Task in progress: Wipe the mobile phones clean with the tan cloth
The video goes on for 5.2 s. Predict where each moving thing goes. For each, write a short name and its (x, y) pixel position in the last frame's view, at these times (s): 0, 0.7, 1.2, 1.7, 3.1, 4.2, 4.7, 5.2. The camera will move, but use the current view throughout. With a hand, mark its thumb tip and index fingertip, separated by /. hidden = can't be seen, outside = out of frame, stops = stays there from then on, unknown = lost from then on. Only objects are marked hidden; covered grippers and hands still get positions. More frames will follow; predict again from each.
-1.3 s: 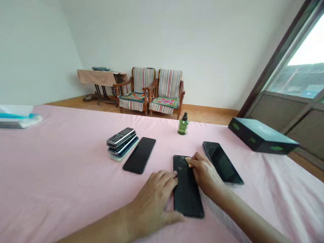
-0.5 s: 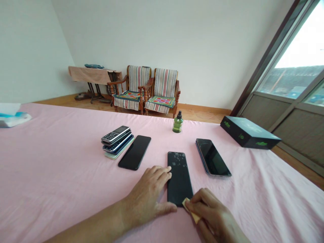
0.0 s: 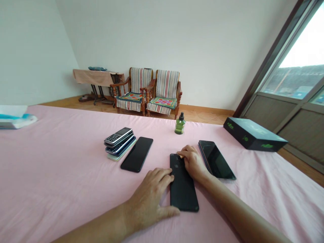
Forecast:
tan cloth: (181, 156) (182, 166) (179, 173) (185, 204) (193, 220) (180, 201) (193, 204) (192, 216)
left hand: (183, 220)/(178, 180) (183, 220)/(177, 181) (176, 216)/(177, 176) (177, 219)/(177, 174) (179, 219)/(178, 175) (180, 221)/(176, 173) (181, 224)/(178, 176) (181, 229)/(178, 176)
right hand: (185, 155)/(175, 155) (188, 168)/(175, 165) (182, 171)/(170, 173) (187, 204)/(175, 211) (194, 215)/(182, 220) (184, 204)/(173, 211) (199, 205)/(190, 219) (195, 213)/(186, 230)

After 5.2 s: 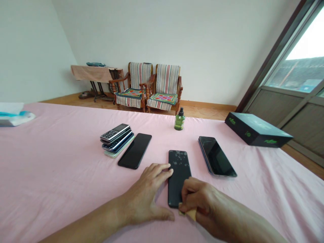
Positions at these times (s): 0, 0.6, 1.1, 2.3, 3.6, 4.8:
tan cloth: (189, 214) (185, 215) (195, 182) (200, 196) (187, 152) (194, 205)
left hand: (178, 226)/(176, 173) (179, 226)/(177, 173) (174, 211)/(176, 174) (175, 216)/(174, 174) stops
right hand: (193, 211)/(183, 228) (190, 212)/(181, 232) (199, 185)/(187, 186) (208, 197)/(199, 204) (190, 153)/(183, 154) (199, 206)/(185, 203)

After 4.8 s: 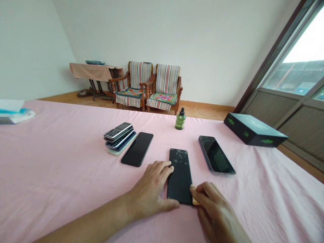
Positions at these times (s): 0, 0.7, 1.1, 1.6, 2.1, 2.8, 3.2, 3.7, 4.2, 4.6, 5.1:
dark smartphone with two camera lenses: (180, 175) (181, 177) (179, 178) (181, 178) (180, 179) (178, 174) (178, 174) (181, 176) (175, 171) (169, 160) (172, 160)
tan cloth: (195, 200) (183, 152) (171, 151) (172, 152) (172, 153) (174, 182) (188, 197) (196, 174) (193, 176) (192, 173) (200, 160)
left hand: (178, 210)/(177, 171) (181, 214)/(177, 172) (181, 216)/(177, 172) (179, 216)/(176, 173) (178, 215)/(176, 172) (175, 212)/(172, 166) (178, 210)/(174, 166) (181, 216)/(178, 172) (181, 209)/(180, 169) (165, 178)/(170, 167) (164, 174)/(171, 171)
right hand: (200, 201)/(187, 199) (187, 153)/(180, 155) (176, 152)/(169, 154) (188, 152)/(182, 154) (177, 153)/(167, 156) (176, 180)/(169, 190) (191, 200)/(176, 212) (187, 169)/(183, 169) (184, 167)/(180, 166) (184, 164)/(180, 165) (194, 159)/(188, 154)

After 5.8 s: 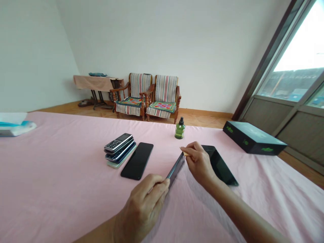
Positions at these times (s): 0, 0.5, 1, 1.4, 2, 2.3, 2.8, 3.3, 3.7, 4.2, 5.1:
dark smartphone with two camera lenses: (173, 172) (171, 175) (175, 172) (173, 174) (177, 170) (176, 172) (177, 174) (181, 179) (176, 180) (177, 180) (175, 189)
tan cloth: (186, 153) (175, 175) (189, 153) (180, 169) (175, 195) (173, 207) (197, 160) (190, 155) (182, 167) (183, 185) (187, 179)
left hand: (164, 190)/(172, 185) (164, 189)/(173, 184) (165, 191)/(173, 186) (165, 190)/(173, 186) (167, 190)/(168, 177) (163, 190)/(167, 175) (168, 195)/(174, 191) (178, 211)/(183, 205) (180, 210)/(178, 204) (180, 214)/(178, 197) (173, 196)/(170, 181)
right hand: (187, 155)/(178, 150) (178, 176)/(166, 167) (192, 155)/(182, 148) (183, 171)/(171, 162) (177, 196)/(161, 185) (176, 207)/(158, 198) (197, 160)/(189, 154) (191, 157)/(182, 151) (183, 168)/(172, 162) (182, 187)/(172, 182) (186, 182)/(178, 181)

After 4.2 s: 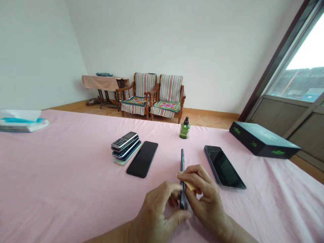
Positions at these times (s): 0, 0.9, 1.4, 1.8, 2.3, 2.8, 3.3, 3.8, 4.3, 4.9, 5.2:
dark smartphone with two camera lenses: (182, 179) (180, 188) (179, 191) (171, 189) (169, 183) (169, 182) (179, 179) (176, 172) (180, 171) stops
tan cloth: (189, 184) (193, 179) (196, 176) (195, 180) (197, 173) (197, 173) (199, 172) (202, 170) (198, 172) (200, 173) (200, 171)
left hand: (186, 213)/(184, 196) (178, 195)/(175, 180) (178, 207)/(174, 167) (174, 202)/(170, 162) (168, 195)/(172, 164) (169, 193)/(167, 176) (170, 179)/(179, 167) (169, 169)/(178, 167) (177, 166)/(177, 173) (175, 172)/(180, 169) (174, 172)/(180, 169)
right hand: (187, 187)/(178, 181) (192, 182)/(183, 181) (193, 176)/(186, 175) (191, 179)/(183, 178) (195, 173)/(188, 173) (194, 174)/(187, 172) (197, 173)/(191, 172) (199, 167)/(194, 164) (195, 172)/(187, 173) (197, 170)/(189, 169) (198, 169)/(190, 167)

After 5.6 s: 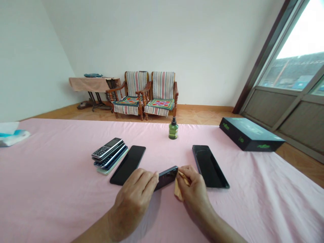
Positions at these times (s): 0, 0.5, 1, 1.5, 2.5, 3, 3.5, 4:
dark smartphone with two camera lenses: (160, 180) (160, 180) (160, 176) (161, 177) (160, 173) (160, 175) (166, 176) (161, 178)
tan cloth: (180, 186) (179, 186) (178, 184) (182, 183) (169, 200) (180, 177) (182, 171) (172, 181)
left hand: (155, 181)/(161, 177) (156, 179)/(160, 176) (153, 178)/(156, 179) (149, 173)/(152, 173) (150, 167)/(149, 166) (152, 176)/(154, 167) (152, 177)/(153, 180) (144, 181)/(149, 178)
right hand: (178, 173)/(171, 175) (181, 178)/(175, 183) (178, 170)/(174, 164) (183, 169)/(179, 165) (167, 181)/(166, 187) (185, 176)/(177, 182) (187, 173)/(177, 174) (176, 179)/(166, 172)

